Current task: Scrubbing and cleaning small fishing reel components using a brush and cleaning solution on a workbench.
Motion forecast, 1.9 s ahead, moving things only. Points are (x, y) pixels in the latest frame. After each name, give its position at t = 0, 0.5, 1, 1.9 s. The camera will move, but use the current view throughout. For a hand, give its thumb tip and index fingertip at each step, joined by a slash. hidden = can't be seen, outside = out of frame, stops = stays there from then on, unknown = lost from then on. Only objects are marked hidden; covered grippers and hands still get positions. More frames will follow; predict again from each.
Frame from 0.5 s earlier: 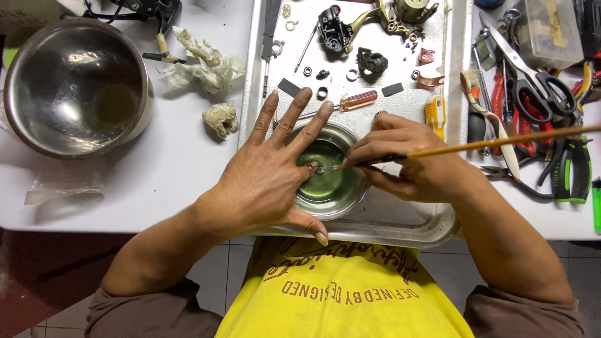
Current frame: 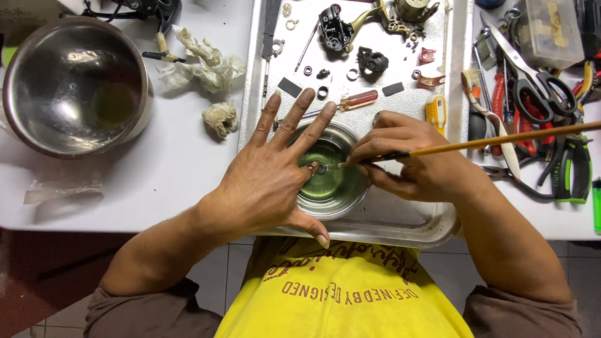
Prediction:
left hand: (333, 245)/(307, 171) (335, 243)/(307, 172) (334, 240)/(327, 161) (331, 240)/(330, 167)

